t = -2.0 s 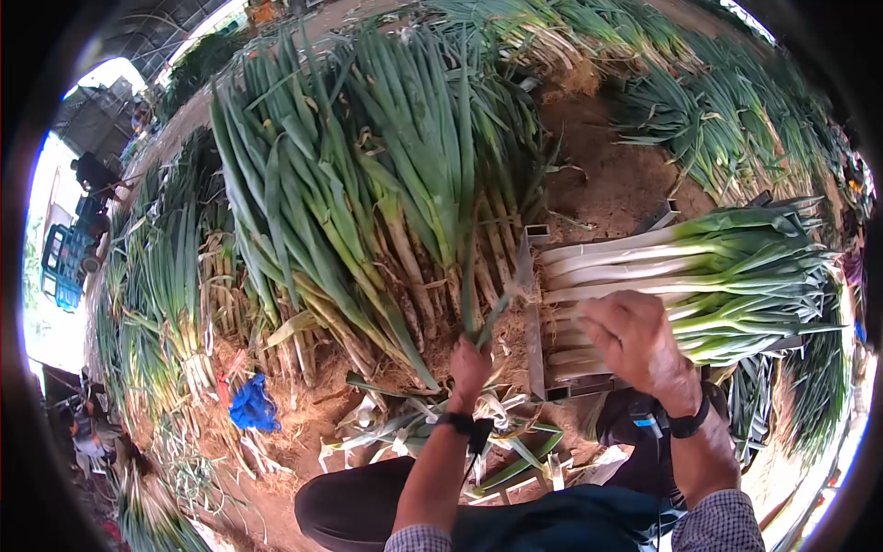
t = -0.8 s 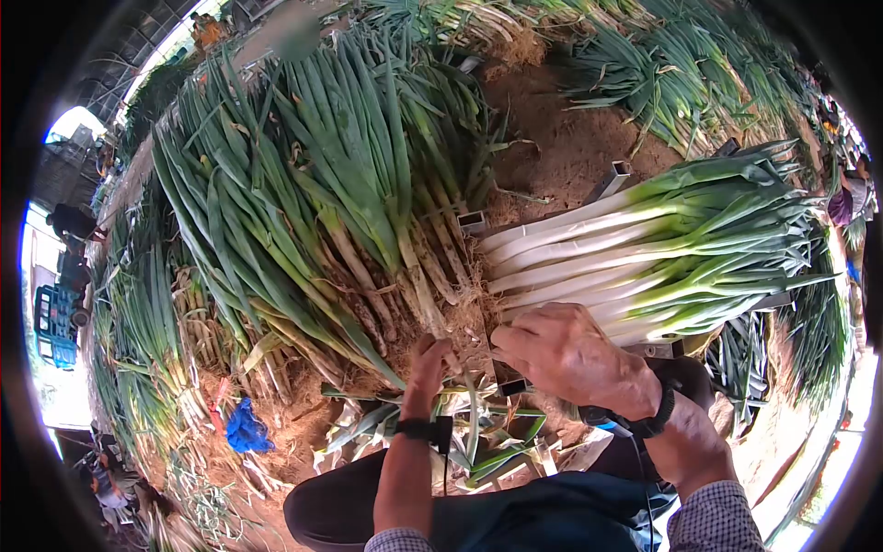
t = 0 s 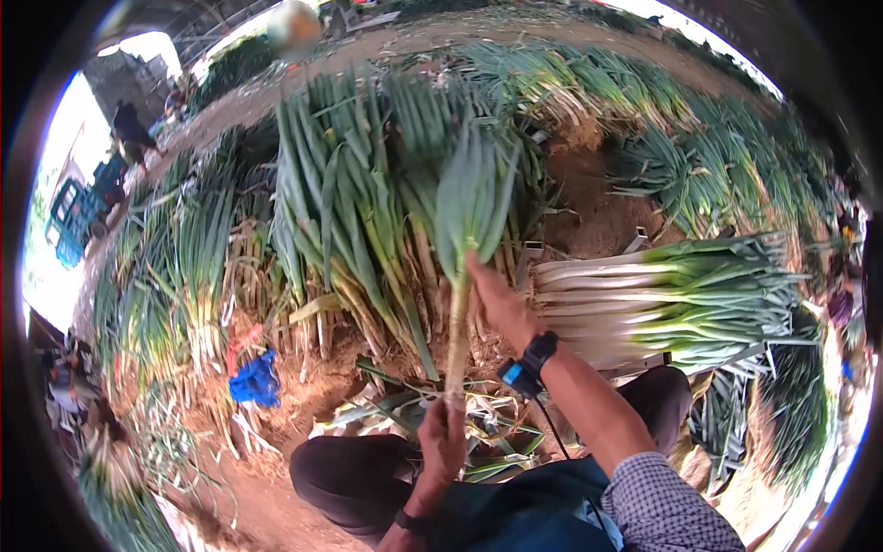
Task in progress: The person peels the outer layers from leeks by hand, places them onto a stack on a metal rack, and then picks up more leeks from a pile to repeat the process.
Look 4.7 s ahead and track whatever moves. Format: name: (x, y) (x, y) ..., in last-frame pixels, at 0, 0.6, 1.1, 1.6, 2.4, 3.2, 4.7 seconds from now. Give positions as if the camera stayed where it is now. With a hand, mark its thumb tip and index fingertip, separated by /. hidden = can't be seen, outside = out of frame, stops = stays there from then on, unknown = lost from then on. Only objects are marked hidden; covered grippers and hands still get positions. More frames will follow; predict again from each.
leek with long green leaves: (462, 269) (453, 299) (443, 300) (474, 300) (495, 293) (508, 307) (512, 300)
left hand: (457, 402)/(455, 405) (437, 321)/(455, 321) (426, 332)/(450, 336) (448, 333)/(460, 341) (466, 326)/(465, 315) (484, 333)/(488, 333) (499, 334)/(502, 341)
right hand: (470, 261)/(458, 276) (441, 279)/(443, 267) (437, 287)/(424, 279) (457, 283)/(445, 282) (483, 273)/(478, 262) (513, 279)/(502, 277) (548, 263)/(516, 266)

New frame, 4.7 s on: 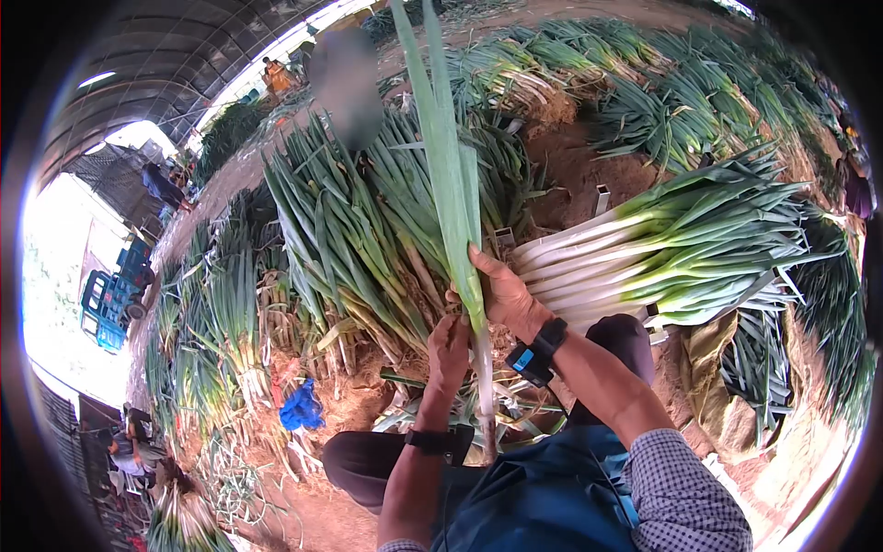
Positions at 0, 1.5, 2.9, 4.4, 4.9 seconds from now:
leek with long green leaves: (469, 287) (480, 284) (477, 293) (515, 225) (533, 195)
outer leek leaf: hidden (408, 334) (391, 294) (374, 346) (374, 346)
left hand: (463, 319)/(470, 325) (476, 310)/(479, 329) (456, 323)/(456, 329) (466, 320)/(467, 314) (419, 375)/(417, 370)
right hand: (476, 248)/(454, 258) (476, 248)/(467, 258) (468, 279)/(465, 263) (530, 179)/(506, 187) (532, 178)/(533, 195)

